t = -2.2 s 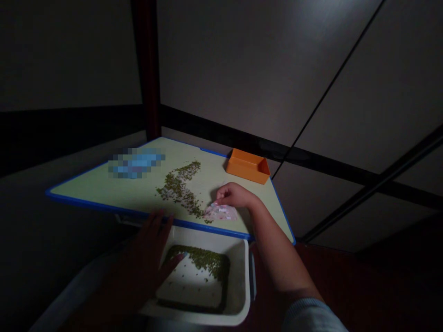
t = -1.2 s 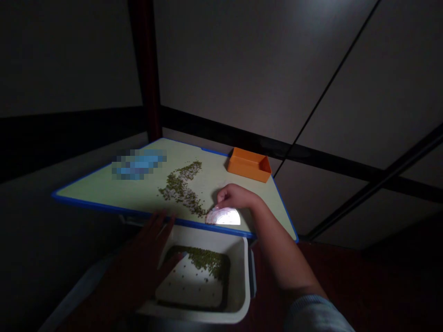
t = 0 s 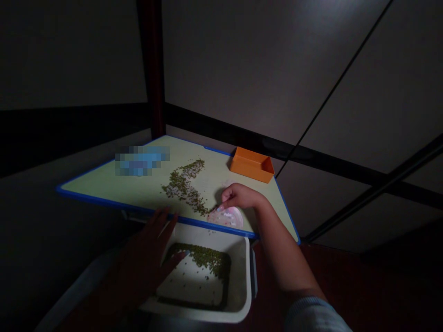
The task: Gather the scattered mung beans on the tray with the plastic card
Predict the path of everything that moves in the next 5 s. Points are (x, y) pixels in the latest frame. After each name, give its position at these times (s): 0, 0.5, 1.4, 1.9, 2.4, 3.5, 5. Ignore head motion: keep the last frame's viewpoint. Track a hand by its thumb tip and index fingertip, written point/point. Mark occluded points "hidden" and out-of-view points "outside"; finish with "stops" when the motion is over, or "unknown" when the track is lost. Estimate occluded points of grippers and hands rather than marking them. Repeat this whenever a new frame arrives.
pink semicircular plastic card: (226, 218) (234, 197) (232, 204) (233, 208) (233, 208) (228, 204) (238, 208)
right hand: (218, 212)/(227, 210) (233, 188)/(238, 191) (230, 198)/(233, 199) (231, 201)/(235, 202) (230, 202)/(234, 203) (224, 197)/(229, 199) (231, 203)/(236, 203)

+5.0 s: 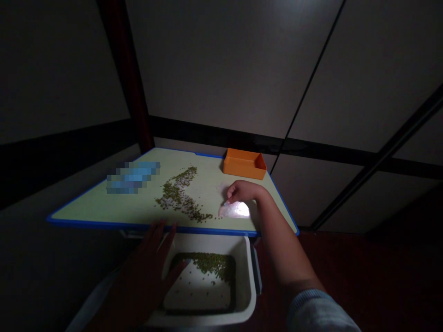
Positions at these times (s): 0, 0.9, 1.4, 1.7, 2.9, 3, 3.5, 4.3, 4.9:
pink semicircular plastic card: (234, 209) (228, 212) (224, 218) (225, 220) (226, 220) (227, 216) (228, 210) (226, 214) (227, 217)
right hand: (227, 206)/(231, 205) (224, 208)/(228, 207) (221, 212)/(226, 212) (220, 214)/(227, 213) (218, 215)/(224, 214) (219, 212)/(225, 211) (222, 205)/(229, 205) (222, 209)/(227, 209) (222, 213)/(228, 211)

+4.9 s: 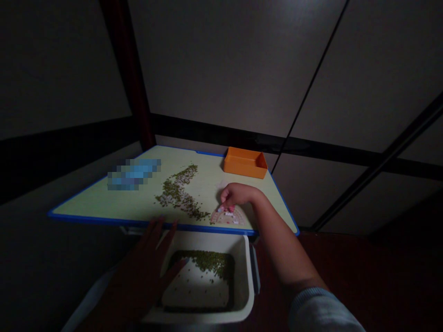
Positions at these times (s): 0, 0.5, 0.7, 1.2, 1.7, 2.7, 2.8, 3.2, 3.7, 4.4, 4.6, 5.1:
pink semicircular plastic card: (226, 216) (226, 220) (225, 220) (225, 214) (226, 210) (223, 209) (222, 210) (220, 209) (221, 203) (225, 193) (222, 201) (215, 217)
right hand: (221, 212)/(227, 210) (219, 216)/(226, 213) (220, 217)/(225, 214) (219, 209)/(224, 209) (222, 204)/(228, 204) (218, 203)/(225, 203) (217, 205)/(224, 204) (216, 202)/(221, 204) (216, 197)/(225, 198) (223, 184)/(229, 188) (218, 192)/(225, 195) (207, 214)/(216, 211)

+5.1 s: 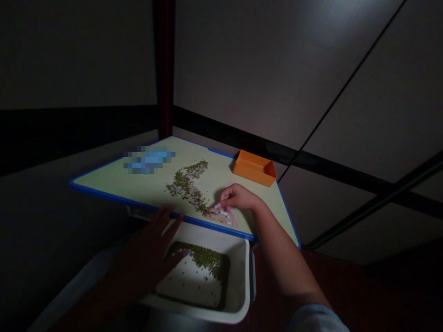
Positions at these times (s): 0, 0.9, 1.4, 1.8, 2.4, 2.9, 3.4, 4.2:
pink semicircular plastic card: (221, 215) (228, 206) (228, 203) (227, 205) (234, 212) (234, 206) stops
right hand: (215, 211)/(223, 210) (225, 198)/(230, 200) (225, 194)/(232, 197) (224, 197)/(232, 199) (229, 205)/(235, 206) (231, 198)/(236, 201) stops

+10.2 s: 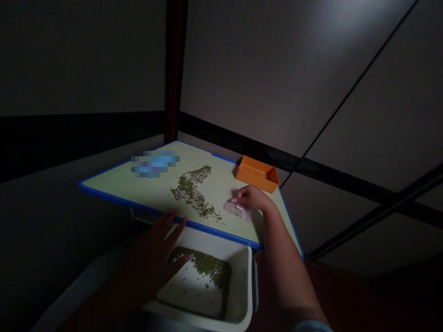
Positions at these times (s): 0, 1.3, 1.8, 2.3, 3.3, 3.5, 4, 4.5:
pink semicircular plastic card: (237, 209) (235, 215) (234, 217) (234, 214) (234, 217) (233, 218) (230, 220) (227, 222)
right hand: (233, 202)/(239, 204) (228, 207)/(234, 208) (227, 210)/(234, 210) (228, 207)/(235, 208) (227, 209)/(234, 210) (226, 210)/(233, 212) (224, 213)/(231, 213) (222, 215)/(229, 215)

